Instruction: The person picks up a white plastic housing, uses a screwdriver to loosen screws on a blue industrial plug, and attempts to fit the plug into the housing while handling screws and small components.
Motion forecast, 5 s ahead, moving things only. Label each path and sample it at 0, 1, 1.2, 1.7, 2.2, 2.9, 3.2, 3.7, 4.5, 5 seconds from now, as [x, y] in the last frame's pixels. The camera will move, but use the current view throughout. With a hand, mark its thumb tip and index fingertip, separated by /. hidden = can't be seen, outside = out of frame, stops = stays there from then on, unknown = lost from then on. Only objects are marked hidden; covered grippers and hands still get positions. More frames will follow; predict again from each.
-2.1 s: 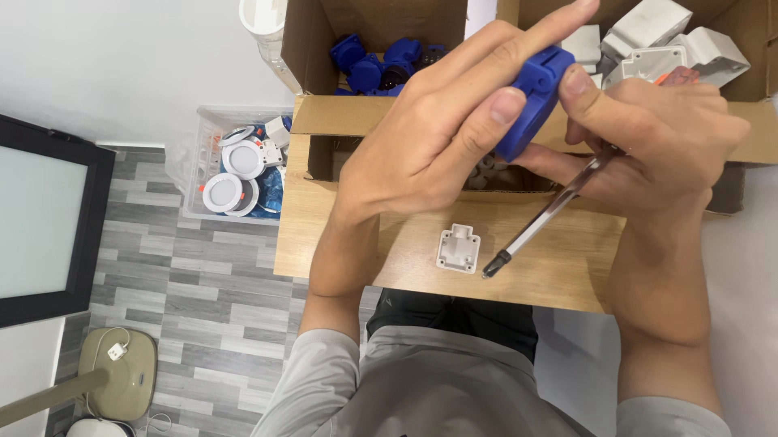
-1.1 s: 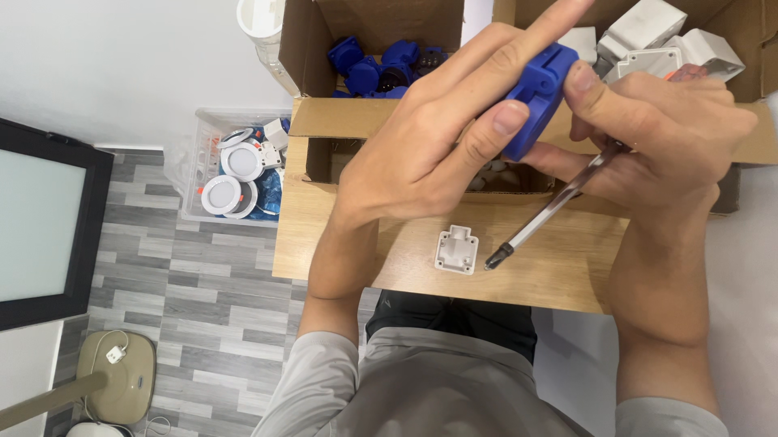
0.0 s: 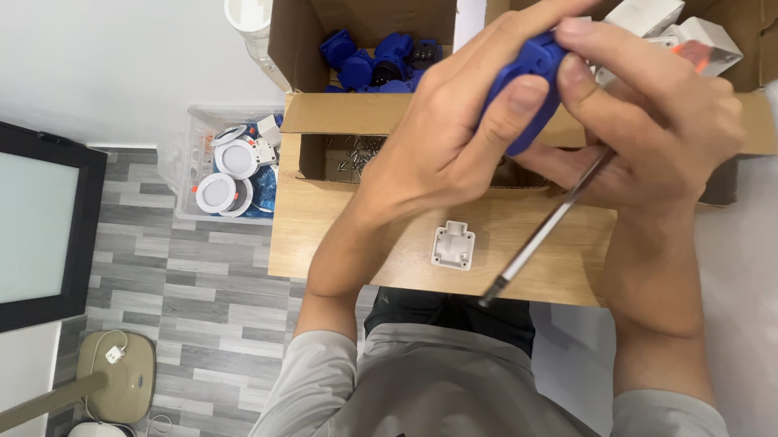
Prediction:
blue industrial socket with hinged lid: [525, 87] [527, 93] [516, 96] [523, 89] [524, 89] [524, 84] [524, 78] [524, 77] [509, 93] [515, 89]
orange-handled screwdriver: [599, 164] [656, 151] [583, 166] [584, 165] [586, 168] [582, 169] [583, 167] [583, 170] [616, 179] [631, 155]
left hand: [529, 83]/[574, 1] [492, 51]/outside [491, 53]/outside [515, 83]/outside [513, 85]/outside [511, 84]/outside [513, 79]/outside [515, 91]/outside [558, 148]/[543, 7] [480, 59]/[543, 10]
right hand: [517, 127]/[563, 74] [603, 158]/[570, 69] [511, 170]/[549, 77] [507, 136]/[548, 88] [510, 140]/[549, 87] [501, 117]/[549, 89] [502, 108]/[549, 90] [509, 108]/[549, 90] [535, 156]/[557, 83] [569, 151]/[550, 70]

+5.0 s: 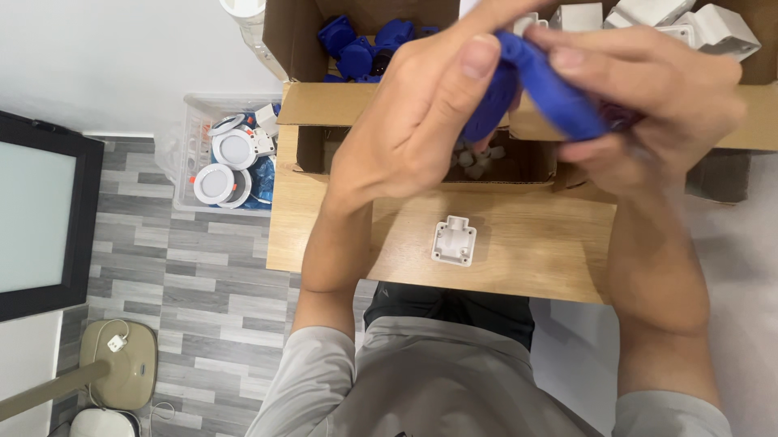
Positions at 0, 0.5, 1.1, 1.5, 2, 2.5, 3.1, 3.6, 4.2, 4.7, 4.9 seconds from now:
blue industrial socket with hinged lid: [523, 83] [513, 81] [516, 87] [533, 96] [531, 76] [537, 45] [517, 39] outside [429, 19] hidden hidden
orange-handled screwdriver: [644, 155] [596, 165] [597, 175] [663, 186] [599, 158] [651, 130] [620, 132] [492, 239] [471, 243] [516, 208] [571, 203]
white plastic housing: [453, 243] [453, 243] [453, 243] [453, 243] [453, 243] [453, 243] [453, 243] [453, 243] [446, 244] [465, 187] [524, 151]
left hand: [486, 51]/outside [508, 79]/outside [510, 89]/outside [511, 64]/[584, 10] [512, 79]/outside [559, 86]/outside [505, 72]/[506, 3] [405, 10]/outside [440, 33]/[406, 4] [489, 47]/[479, 17] [507, 117]/[529, 32]
right hand: [579, 149]/[560, 62] [520, 144]/[542, 71] [517, 143]/[545, 85] [577, 132]/[605, 101] [517, 128]/[559, 68] [593, 94]/outside [556, 61]/[597, 17] [477, 248]/[448, 217] [466, 251]/[443, 234] [482, 235]/[474, 148] [508, 190]/[535, 109]

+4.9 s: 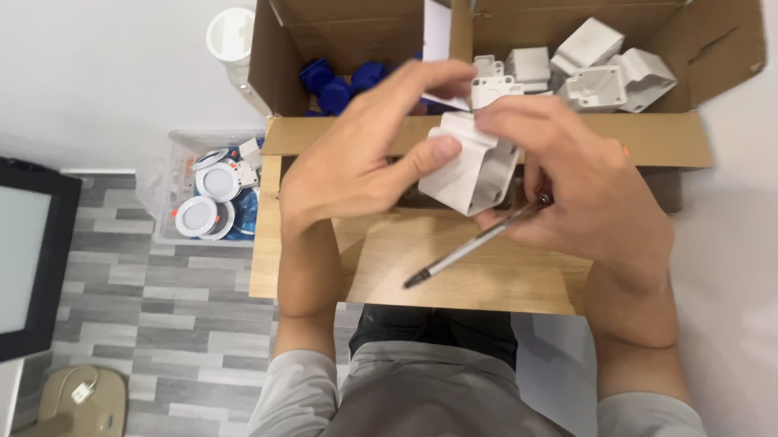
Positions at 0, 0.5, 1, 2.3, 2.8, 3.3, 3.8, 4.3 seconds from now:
orange-handled screwdriver: [523, 212] [554, 229] [567, 221] [558, 204] [555, 207] [549, 212] [546, 209] [546, 205]
white plastic housing: [468, 165] [519, 165] [530, 168] [499, 163] [495, 170] [492, 170] [495, 163] [501, 156]
left hand: [456, 139]/[472, 73] [468, 165]/[529, 71] [466, 175]/[531, 58] [462, 202]/[507, 81] [474, 213]/[508, 108] [475, 213]/[507, 119] [475, 204]/[504, 114] [481, 195]/[506, 107]
right hand: [470, 204]/[486, 134] [483, 195]/[533, 111] [487, 197]/[556, 107] [518, 155]/[550, 134] [521, 159]/[547, 144] [536, 152]/[538, 147] [519, 162]/[533, 139] [524, 155]/[538, 132]

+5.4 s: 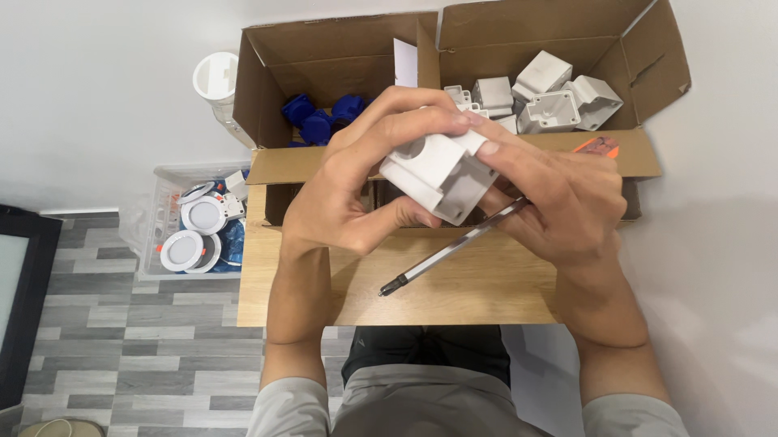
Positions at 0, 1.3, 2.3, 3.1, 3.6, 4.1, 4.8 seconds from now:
orange-handled screwdriver: [503, 214] [568, 233] [526, 252] [540, 261] [541, 258] [539, 258] [536, 262]
white plastic housing: [440, 168] [449, 158] [464, 168] stops
left hand: [444, 209]/[458, 124] [467, 182]/[406, 136] [466, 204]/[425, 139] [460, 211]/[433, 152] [458, 211]/[430, 155] [462, 206]/[426, 153] [462, 205]/[431, 153]
right hand: [487, 169]/[490, 147] [545, 155]/[538, 171] [473, 212]/[488, 193] [487, 206]/[511, 140] [484, 204]/[500, 201] [476, 201]/[495, 206] [477, 209]/[495, 128]

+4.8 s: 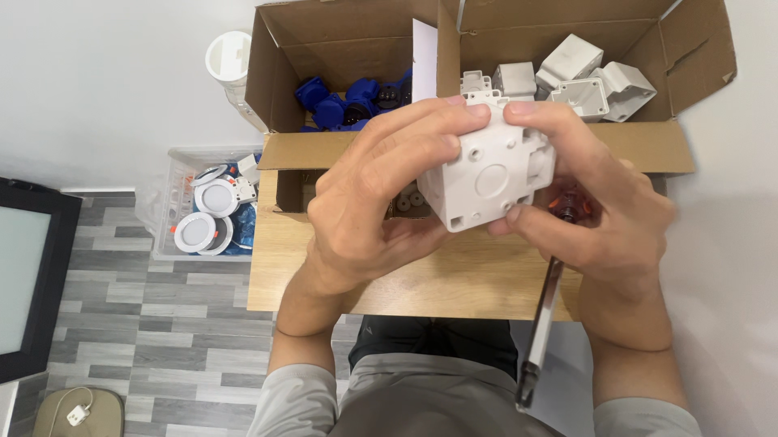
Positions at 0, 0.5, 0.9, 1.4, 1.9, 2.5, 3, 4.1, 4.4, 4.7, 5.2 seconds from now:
orange-handled screwdriver: [556, 265] [560, 243] [551, 244] [556, 246] [556, 246] [555, 245] [561, 246] [576, 254] [575, 252] [571, 254] [568, 253]
left hand: [482, 205]/[452, 148] [474, 205]/[451, 147] [485, 189]/[453, 169] [480, 179]/[459, 164] [484, 190]/[453, 172] [481, 187]/[452, 174] [479, 195]/[460, 171] [460, 220]/[448, 140] [466, 217]/[451, 145] [468, 221]/[450, 152] [465, 223]/[442, 163]
right hand: [495, 206]/[519, 121] [500, 215]/[578, 220] [495, 199]/[564, 218] [499, 192]/[536, 212] [497, 198]/[552, 221] [493, 196]/[552, 214] [501, 214]/[570, 204] [527, 222]/[581, 181] [529, 216]/[581, 186] [528, 229]/[571, 187] [528, 229]/[567, 187]

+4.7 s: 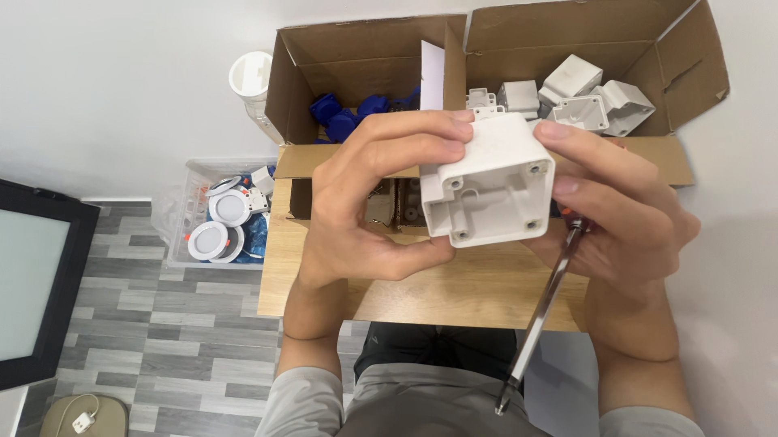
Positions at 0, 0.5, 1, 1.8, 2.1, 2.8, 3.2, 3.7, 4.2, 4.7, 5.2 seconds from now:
orange-handled screwdriver: [569, 250] [567, 249] [559, 242] [550, 241] [549, 242] [548, 243] [542, 241] [522, 237] stops
left hand: [473, 218]/[456, 153] [470, 220]/[449, 162] [479, 230]/[462, 170] [483, 223]/[472, 182] [480, 226]/[468, 185] [479, 223]/[468, 184] [477, 214]/[468, 180] [461, 200]/[469, 152] [464, 200]/[474, 159] [465, 200]/[475, 164] [454, 200]/[478, 162]
right hand: [529, 227]/[569, 188] [529, 227]/[565, 188] [500, 220]/[548, 186] [531, 205]/[545, 187] [519, 209]/[543, 190] [519, 204]/[542, 188] [514, 209]/[540, 187] [525, 173]/[492, 178] [522, 169]/[488, 179] [528, 176]/[490, 187] [528, 175]/[489, 184]

